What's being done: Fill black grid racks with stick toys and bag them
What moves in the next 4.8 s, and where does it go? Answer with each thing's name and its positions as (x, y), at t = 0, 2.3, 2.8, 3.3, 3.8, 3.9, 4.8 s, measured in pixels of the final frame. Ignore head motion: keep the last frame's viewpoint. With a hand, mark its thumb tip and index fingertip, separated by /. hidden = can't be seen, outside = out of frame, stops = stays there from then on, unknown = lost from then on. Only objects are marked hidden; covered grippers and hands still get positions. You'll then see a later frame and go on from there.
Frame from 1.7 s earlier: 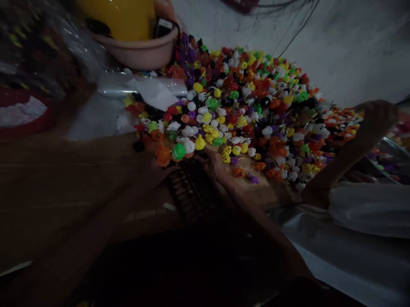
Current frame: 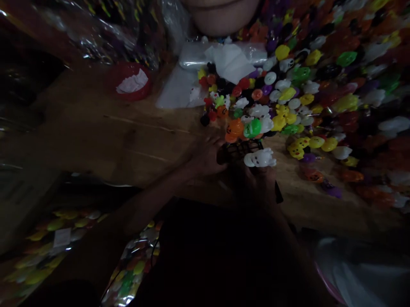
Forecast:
white ghost stick toy: (259, 159) (237, 153) (248, 153) stops
yellow stick toy: (316, 143) (316, 143) (316, 143) (308, 142) (278, 163) (277, 163) (255, 150)
left hand: (226, 162)/(228, 143) (226, 158)/(231, 148) (233, 160)/(227, 151) unknown
right hand: (236, 162)/(237, 164) (227, 158)/(225, 157) (330, 147)/(320, 135) (311, 148)/(315, 138) (292, 182)/(281, 168) (294, 181)/(281, 177) (240, 155)/(239, 156)

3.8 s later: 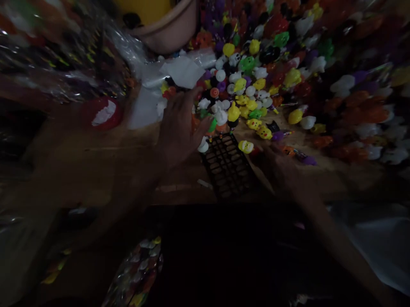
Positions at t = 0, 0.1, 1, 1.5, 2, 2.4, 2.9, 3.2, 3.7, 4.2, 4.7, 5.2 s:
yellow stick toy: (246, 147) (244, 148) (218, 142) (215, 137) stops
red stick toy: hidden hidden hidden hidden hidden hidden (283, 104) (235, 145) (238, 146) (242, 135) (234, 140) hidden
left hand: (209, 120)/(202, 94) (211, 119)/(209, 102) (216, 115)/(218, 110) (222, 137)/(218, 111) (221, 135)/(216, 112) (221, 135)/(216, 113) (223, 135)/(219, 109) (222, 135)/(219, 107) (222, 122)/(223, 107) (220, 122)/(221, 113) (232, 124)/(227, 112) (235, 130)/(237, 114)
right hand: (266, 161)/(254, 151) (266, 159)/(257, 160) (213, 150)/(213, 151) (230, 149)/(227, 147) (330, 92)/(323, 93) (312, 95)/(310, 96) (275, 113)/(276, 107) (236, 151)/(238, 142) (258, 158)/(254, 157) (226, 145)/(227, 146) (225, 145)/(219, 143) (334, 105)/(324, 98)

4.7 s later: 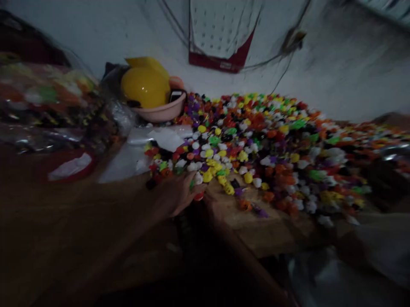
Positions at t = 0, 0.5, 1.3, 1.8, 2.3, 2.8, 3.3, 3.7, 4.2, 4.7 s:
red stick toy: (199, 196) hidden hidden hidden hidden hidden (193, 190) stops
white skull stick toy with purple base: hidden hidden hidden (211, 185) (219, 182) (218, 204) (219, 195) (220, 187) (211, 186) (212, 184)
left hand: (198, 184)/(195, 172) (200, 189)/(202, 175) (200, 189)/(202, 173) (197, 190)/(199, 171) (200, 187)/(200, 169) (198, 185)/(201, 167) (196, 166)/(196, 151) (148, 200)/(151, 190) (197, 184)/(202, 167) (195, 178)/(202, 165)
right hand: (191, 200)/(187, 198) (260, 173)/(255, 168) (228, 195)/(217, 186) (239, 198)/(235, 197) (223, 196)/(221, 194) (224, 205)/(219, 203) (216, 201)/(212, 197) (214, 200)/(212, 195) (203, 195)/(203, 195) (203, 192)/(203, 190)

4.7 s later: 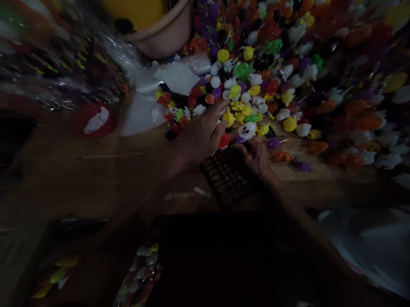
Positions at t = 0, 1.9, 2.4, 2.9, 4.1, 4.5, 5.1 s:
black grid rack: (229, 175) (236, 176) (229, 169) (226, 172) (219, 172) (224, 169) (223, 167)
white skull stick toy with purple base: (247, 131) (234, 127) stops
orange pumpkin stick toy with purple base: hidden hidden hidden (247, 151) (229, 158) (223, 152) (219, 148)
left hand: (224, 123)/(233, 104) (222, 185)/(229, 166) (223, 178)/(226, 161) (218, 181)/(222, 165) (206, 181)/(209, 174) (206, 167)/(205, 162) (205, 168)/(205, 160)

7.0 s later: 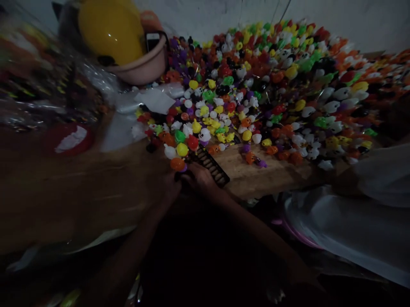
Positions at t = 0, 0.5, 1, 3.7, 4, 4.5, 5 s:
orange stick toy with white base: (215, 148) (215, 148) (194, 159) (183, 159) stops
red stick toy with purple base: hidden hidden hidden (227, 143) (225, 145) (217, 151) (205, 151)
left hand: (184, 174)/(183, 175) (187, 173)/(182, 180) (187, 173)/(182, 171) (181, 145)/(183, 142) (181, 145)/(184, 142) (180, 146)/(183, 141) (175, 144)/(182, 140)
right hand: (182, 176)/(182, 173) (229, 148)/(227, 145) (206, 159)/(204, 160) (234, 155)/(234, 148) (232, 155)/(232, 159) (224, 164)/(226, 163) (198, 163)/(198, 162)

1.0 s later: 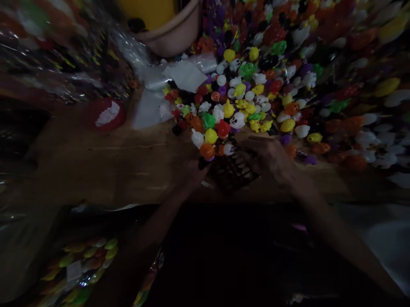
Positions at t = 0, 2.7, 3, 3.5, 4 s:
orange stick toy with white base: (224, 149) (211, 148) stops
red stick toy with purple base: hidden (266, 135) (263, 137) (251, 143) (240, 142)
left hand: (212, 163)/(207, 160) (213, 132)/(215, 128) (213, 132)/(215, 129) (212, 133)/(215, 127) (207, 130)/(213, 126)
right hand: (239, 152)/(235, 153) (271, 150)/(271, 142) (267, 149)/(266, 154) (256, 159)/(258, 158) (227, 154)/(227, 154)

